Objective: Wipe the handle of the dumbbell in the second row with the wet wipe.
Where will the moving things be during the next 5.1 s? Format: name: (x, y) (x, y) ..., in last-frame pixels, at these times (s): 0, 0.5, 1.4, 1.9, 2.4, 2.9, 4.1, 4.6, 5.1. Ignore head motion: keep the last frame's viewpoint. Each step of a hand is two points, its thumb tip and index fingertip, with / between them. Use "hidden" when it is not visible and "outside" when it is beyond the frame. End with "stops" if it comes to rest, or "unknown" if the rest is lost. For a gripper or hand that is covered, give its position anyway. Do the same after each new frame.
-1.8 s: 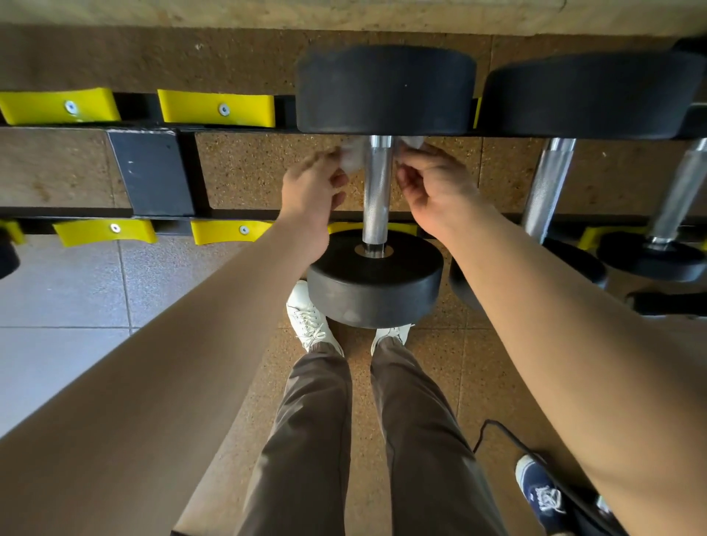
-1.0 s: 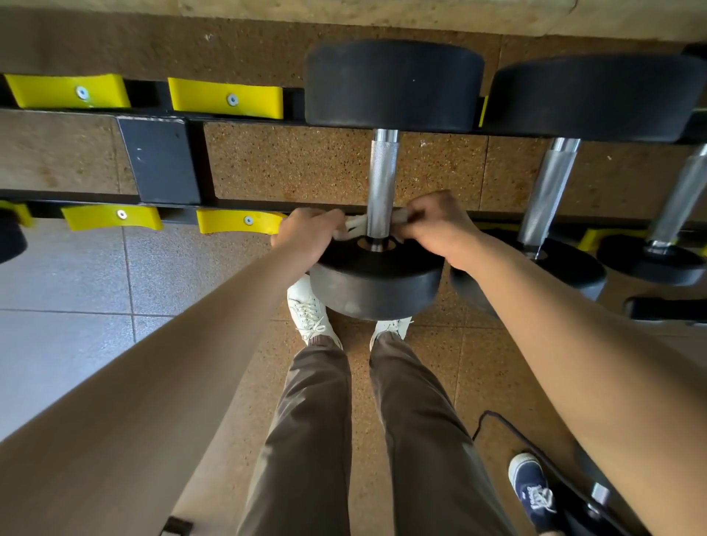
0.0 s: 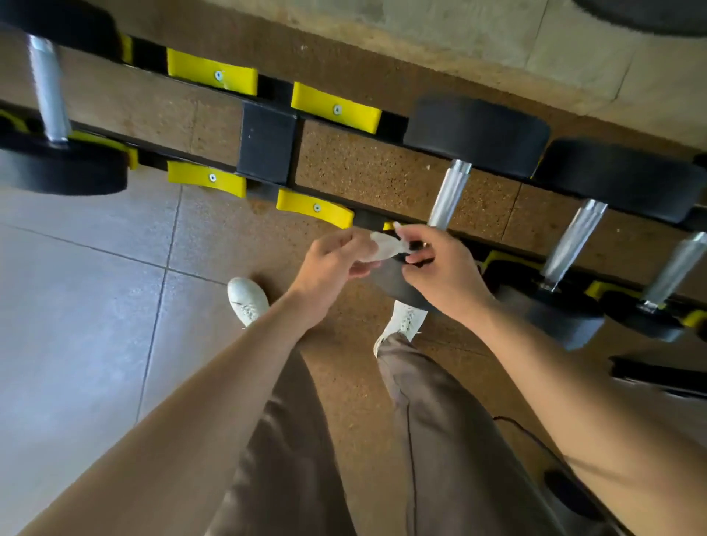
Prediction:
white wet wipe: (386, 244) (115, 226) outside (36, 109) (22, 96) (41, 96) (24, 116) (15, 67) (53, 53)
left hand: (374, 249)/(378, 256) (94, 228)/(87, 233) outside (4, 84)/(31, 81) outside/(24, 82) (35, 87)/(40, 85) (20, 102)/(24, 109) (2, 67)/outside (20, 51)/(13, 45)
right hand: (406, 268)/(395, 233) (147, 227)/(155, 224) outside (47, 124)/(46, 117) (31, 105)/(17, 95) (27, 113)/(63, 99) (12, 120)/(21, 99) (31, 76)/(36, 75) (86, 69)/(104, 72)

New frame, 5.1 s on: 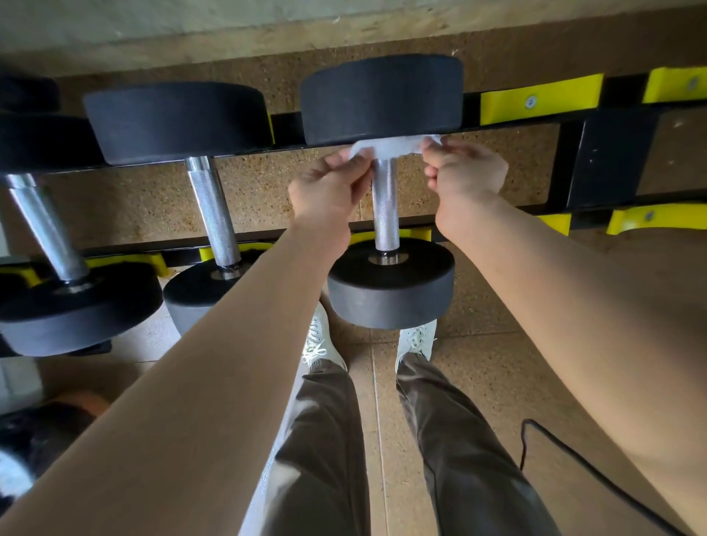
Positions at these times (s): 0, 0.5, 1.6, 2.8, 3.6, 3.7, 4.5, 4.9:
white wet wipe: (392, 147) (391, 151) (369, 250) (361, 150) (403, 188) (403, 199) (405, 250) (350, 257)
left hand: (371, 159)/(360, 155) (365, 159)/(360, 156) (335, 240)/(337, 241) (348, 156)/(346, 157) (366, 199)/(364, 203) (355, 207)/(351, 214) (373, 248)/(377, 265) (349, 282)/(338, 290)
right hand: (424, 152)/(430, 148) (422, 148)/(434, 143) (389, 256)/(398, 253) (393, 153)/(390, 148) (425, 193)/(423, 189) (412, 201)/(412, 205) (428, 254)/(432, 258) (387, 250)/(388, 252)

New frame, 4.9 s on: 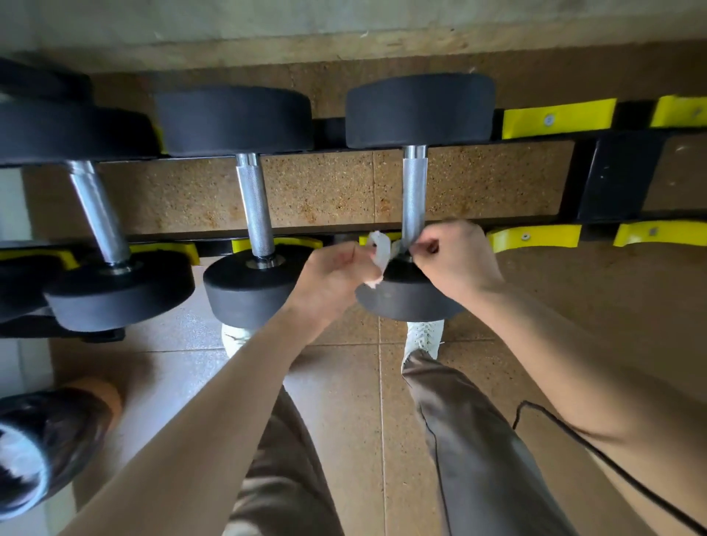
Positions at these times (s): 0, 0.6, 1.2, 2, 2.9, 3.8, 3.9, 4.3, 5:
white wet wipe: (381, 252) (232, 254) (256, 196) (246, 226) (235, 197) (224, 216) (207, 200) (230, 189) (246, 173)
left hand: (383, 273)/(375, 279) (235, 252)/(242, 255) (250, 215)/(241, 206) (242, 241)/(236, 214) (234, 201)/(232, 200) (235, 212)/(234, 220) (218, 198)/(215, 204) (223, 183)/(222, 203) (227, 169)/(227, 181)
right hand: (413, 247)/(413, 250) (227, 273)/(226, 249) (254, 193)/(246, 195) (247, 236)/(244, 225) (263, 237)/(282, 211) (243, 224)/(244, 213) (256, 217)/(254, 210) (249, 187)/(247, 186) (265, 161)/(273, 162)

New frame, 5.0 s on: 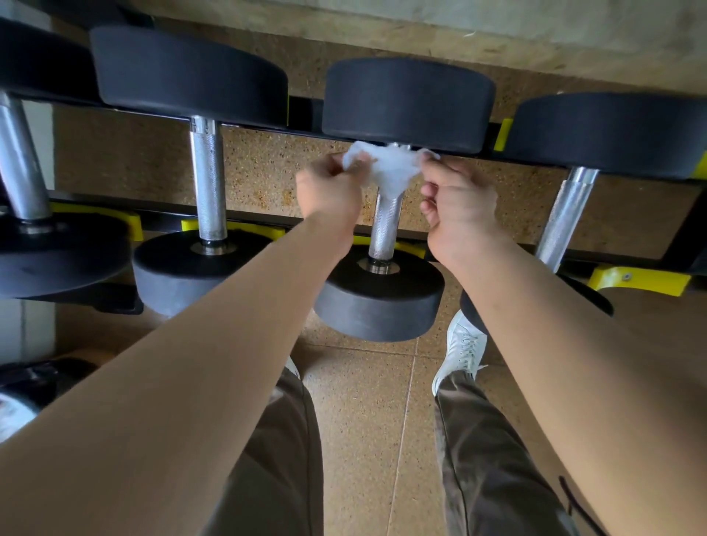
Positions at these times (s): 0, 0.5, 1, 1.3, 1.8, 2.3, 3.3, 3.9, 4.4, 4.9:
white wet wipe: (388, 167) (383, 178) (383, 221) (379, 261) (354, 259) (414, 244) (356, 151) (363, 156) (362, 193) (358, 222)
left hand: (365, 158)/(367, 172) (352, 192)/(346, 195) (325, 223)/(341, 214) (339, 243)/(341, 252) (350, 239)/(351, 244) (395, 242)/(404, 232) (353, 145)/(341, 148) (359, 159)/(351, 156) (351, 207)/(347, 191) (343, 228)/(342, 221)
right hand: (416, 157)/(421, 160) (423, 171)/(423, 172) (417, 233)/(424, 224) (416, 262)/(409, 255) (371, 269)/(358, 262) (416, 249)/(415, 219) (406, 168)/(413, 154) (416, 163)/(424, 154) (421, 193)/(421, 179) (413, 233)/(408, 227)

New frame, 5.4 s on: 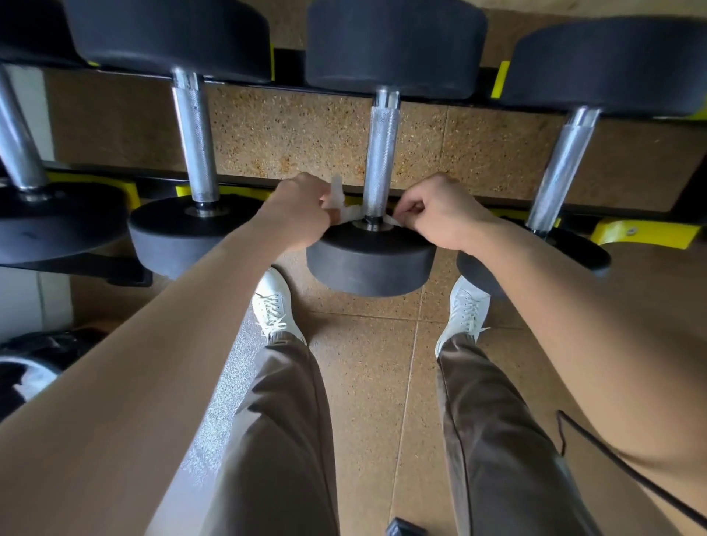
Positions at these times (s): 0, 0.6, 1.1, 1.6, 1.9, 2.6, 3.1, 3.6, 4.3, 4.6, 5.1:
white wet wipe: (352, 213) (376, 218) (349, 187) (187, 191) (205, 161) (206, 132) (184, 177) (179, 123) (174, 134) (172, 98) (207, 95)
left hand: (338, 211)/(333, 210) (380, 220)/(367, 228) (350, 199)/(359, 191) (208, 210)/(182, 205) (201, 173)/(191, 157) (172, 176)/(186, 149) (186, 196)/(188, 168) (179, 127)/(169, 117) (153, 146)/(159, 129) (162, 115)/(151, 101) (179, 107)/(176, 99)
right hand: (403, 217)/(393, 217) (421, 215)/(400, 209) (374, 218)/(364, 198) (200, 187)/(213, 185) (217, 166)/(209, 139) (208, 141)/(206, 137) (190, 190)/(187, 170) (195, 182)/(224, 152) (197, 124)/(200, 126) (188, 100)/(192, 90) (231, 98)/(234, 92)

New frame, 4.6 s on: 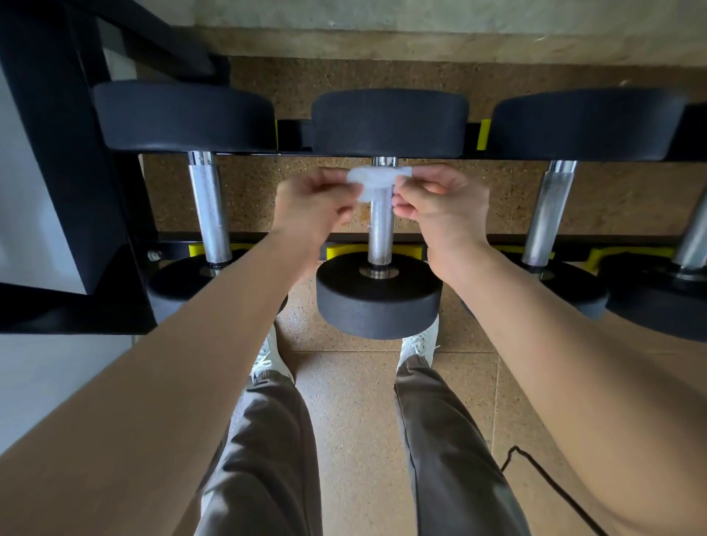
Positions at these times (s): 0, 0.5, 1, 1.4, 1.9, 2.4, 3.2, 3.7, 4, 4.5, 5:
white wet wipe: (378, 179) (390, 171) (381, 193) (378, 226) (367, 266) (388, 269) (402, 190) (356, 177) (407, 167) (403, 181) (405, 217)
left hand: (359, 193)/(353, 182) (356, 182)/(358, 176) (345, 206)/(346, 200) (343, 243)/(344, 235) (329, 246)/(337, 248) (374, 265)/(366, 272) (356, 190)/(360, 176) (347, 169)/(342, 172) (371, 173)/(360, 163) (364, 197)/(367, 186) (362, 225)/(364, 219)
right hand: (397, 180)/(405, 172) (415, 173)/(421, 168) (409, 193)/(411, 190) (411, 230)/(420, 225) (389, 273)/(381, 265) (399, 266)/(393, 261) (421, 194)/(406, 187) (393, 175)/(391, 168) (436, 172)/(434, 167) (434, 184)/(444, 175) (445, 219)/(448, 208)

